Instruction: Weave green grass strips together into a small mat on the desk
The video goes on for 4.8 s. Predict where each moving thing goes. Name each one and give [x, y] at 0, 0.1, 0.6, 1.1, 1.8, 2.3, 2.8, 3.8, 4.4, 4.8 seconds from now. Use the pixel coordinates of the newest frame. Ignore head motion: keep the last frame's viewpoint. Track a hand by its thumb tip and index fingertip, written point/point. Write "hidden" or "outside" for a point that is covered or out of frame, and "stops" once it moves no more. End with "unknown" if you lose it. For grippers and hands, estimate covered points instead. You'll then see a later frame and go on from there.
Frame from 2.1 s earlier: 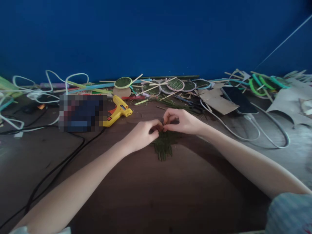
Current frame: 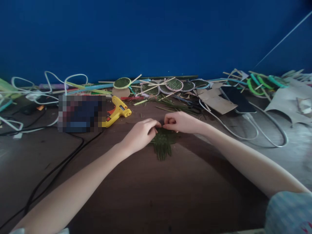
left hand: [153, 129]/[161, 128] [153, 129]/[161, 130] [153, 131]/[161, 134] [153, 131]/[161, 134] [153, 133]/[161, 128] [154, 132]/[162, 126] [161, 132]/[162, 132] [160, 129]/[164, 132] stops

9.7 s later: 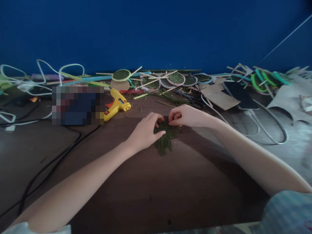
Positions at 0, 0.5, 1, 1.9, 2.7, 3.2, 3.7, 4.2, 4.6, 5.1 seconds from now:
left hand: [162, 132]/[162, 123] [163, 132]/[156, 120] [160, 132]/[154, 118] [153, 128]/[155, 119] [153, 127]/[154, 117] [154, 128]/[155, 118] [154, 128]/[154, 118] [155, 127]/[153, 122] [155, 127]/[152, 124] [161, 138]/[163, 129]
right hand: [171, 125]/[172, 124] [171, 125]/[172, 124] [171, 126]/[172, 124] [163, 132]/[167, 122] [163, 133]/[166, 122] [161, 130]/[165, 123] [163, 128]/[166, 120] [173, 126]/[177, 127] stops

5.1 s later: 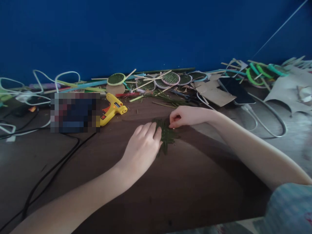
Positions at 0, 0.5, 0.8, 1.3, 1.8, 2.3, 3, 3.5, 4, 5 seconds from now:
left hand: [158, 140]/[159, 130] [156, 142]/[159, 131] [157, 142]/[158, 131] [155, 142]/[159, 132] [155, 142]/[159, 131] [155, 141]/[159, 131] [157, 142]/[156, 128] [157, 142]/[156, 128] [156, 142]/[155, 128] [147, 128]/[149, 124]

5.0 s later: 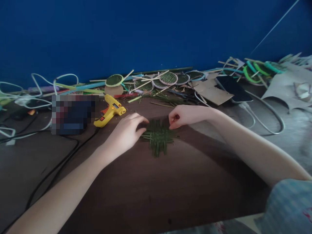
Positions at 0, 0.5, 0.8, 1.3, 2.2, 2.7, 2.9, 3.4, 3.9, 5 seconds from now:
left hand: [145, 128]/[148, 124] [147, 126]/[147, 126] [147, 127]/[147, 126] [146, 123]/[148, 125] [155, 133]/[155, 128] [156, 133]/[155, 128] [156, 133]/[155, 128] [155, 133]/[153, 127] [155, 133]/[152, 127] [157, 133]/[158, 128]
right hand: [171, 129]/[176, 127] [171, 130]/[175, 125] [172, 130]/[175, 125] [170, 123]/[173, 121] [161, 122]/[162, 121] [159, 124]/[160, 122] [159, 124]/[160, 122] [158, 123]/[160, 122] [157, 123]/[160, 121] [159, 125]/[160, 121]

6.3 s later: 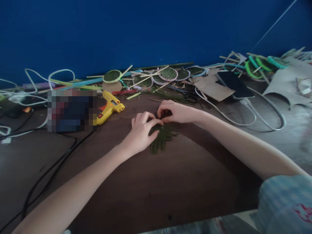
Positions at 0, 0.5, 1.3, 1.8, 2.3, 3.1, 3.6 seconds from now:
left hand: [157, 130]/[161, 125] [155, 130]/[160, 126] [136, 119]/[146, 115] [131, 113]/[140, 110] stops
right hand: [161, 122]/[160, 119] [164, 108]/[163, 107] [177, 96]/[178, 97] [178, 92]/[175, 97] [176, 90]/[174, 96] [179, 91]/[178, 89] [178, 92]/[181, 93]

